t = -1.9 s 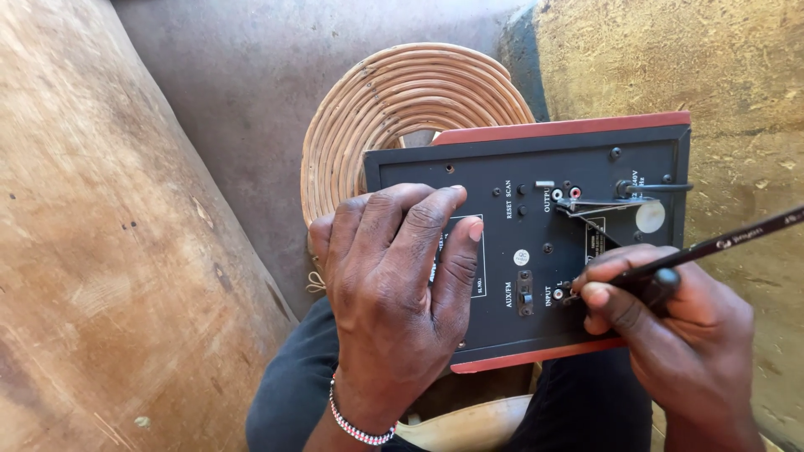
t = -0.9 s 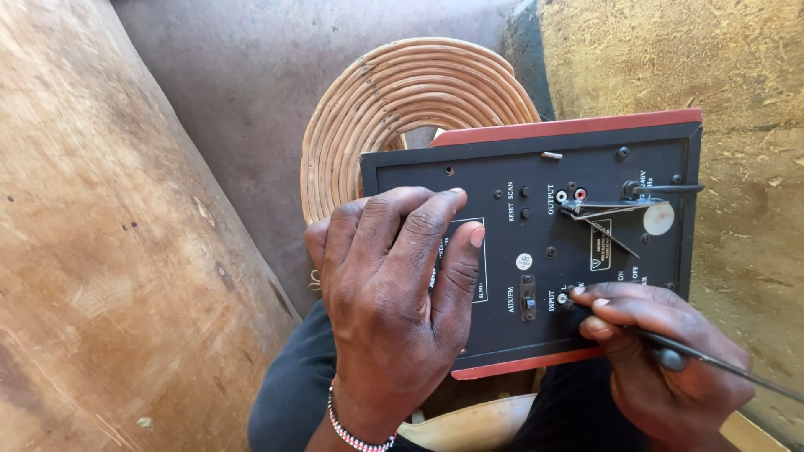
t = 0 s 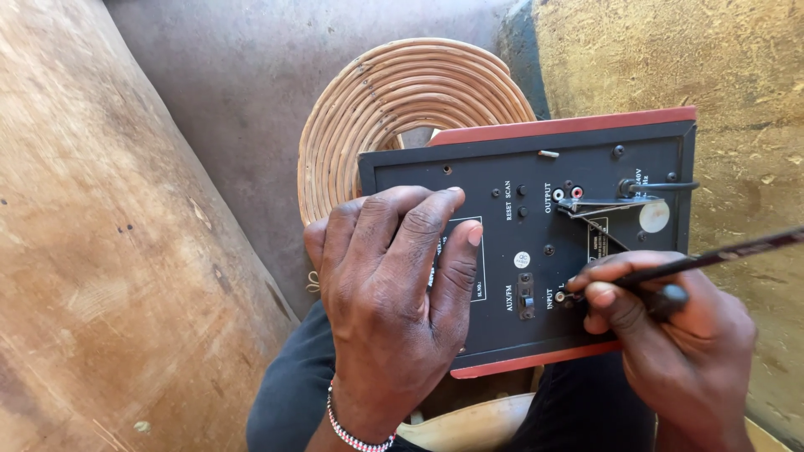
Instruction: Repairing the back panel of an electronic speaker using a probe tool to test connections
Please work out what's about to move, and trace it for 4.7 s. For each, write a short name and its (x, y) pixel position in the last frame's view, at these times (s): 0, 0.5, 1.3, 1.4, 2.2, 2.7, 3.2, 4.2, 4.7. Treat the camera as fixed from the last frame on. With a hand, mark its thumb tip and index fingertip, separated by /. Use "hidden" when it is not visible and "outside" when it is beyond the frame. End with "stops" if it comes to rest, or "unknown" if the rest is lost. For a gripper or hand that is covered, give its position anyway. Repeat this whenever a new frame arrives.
thin black metal probe tool: (697, 261) (703, 353) (673, 401) (676, 396) (694, 290) (677, 405) (694, 281) (699, 296) (710, 300)
black-handled screwdriver: (662, 300) (688, 365) (642, 401) (638, 385) (685, 314) (641, 395) (651, 308) (676, 321) (714, 325)
right hand: (599, 293)/(602, 276) (603, 332)/(614, 311) (583, 353)/(584, 330) (576, 338)/(586, 318) (612, 308)/(615, 289) (581, 341)/(583, 326) (592, 301)/(592, 288) (601, 303)/(611, 286) (632, 303)/(653, 287)

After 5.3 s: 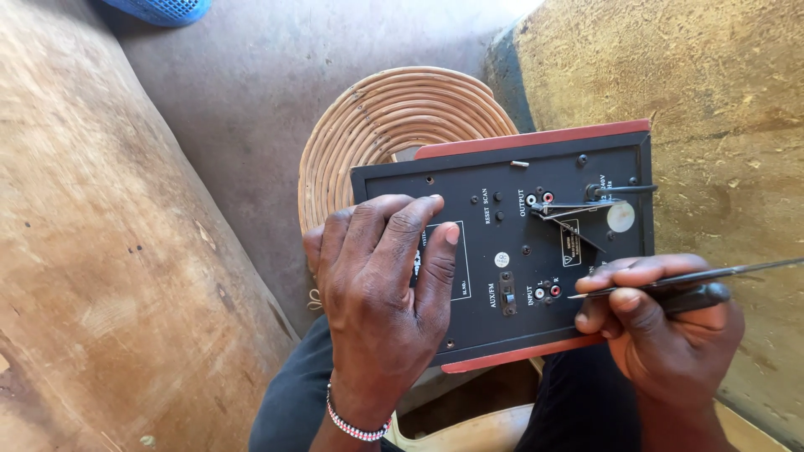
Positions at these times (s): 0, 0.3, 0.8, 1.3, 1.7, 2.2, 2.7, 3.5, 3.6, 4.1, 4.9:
thin black metal probe tool: (693, 277) (689, 272) (671, 236) (758, 333) outside outside outside (647, 410) (647, 398) (656, 387) (665, 379)
black-handled screwdriver: (691, 299) (639, 296) (633, 276) (719, 349) outside outside hidden hidden hidden hidden hidden
left hand: (451, 231)/(442, 202) (459, 231)/(447, 198) (454, 232)/(443, 200) (659, 394)/(635, 360) outside outside outside outside (534, 427)/(533, 409) (532, 385)/(536, 366) (530, 381)/(540, 364)
right hand: (620, 299)/(634, 278) (573, 287)/(589, 274) (570, 273)/(579, 259) (646, 339)/(661, 318) outside outside outside (627, 414)/(610, 397) (635, 397)/(612, 380) (643, 378)/(616, 356) (627, 360)/(602, 343)

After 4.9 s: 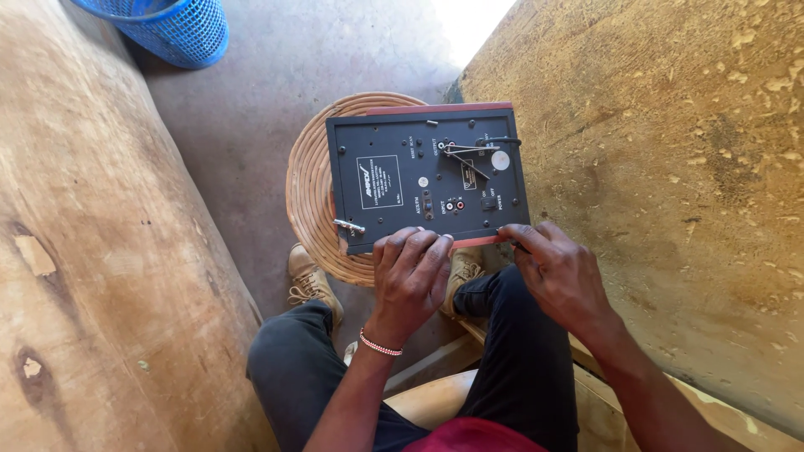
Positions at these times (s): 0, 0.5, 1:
thin black metal probe tool: (534, 251) (551, 261) (533, 244)

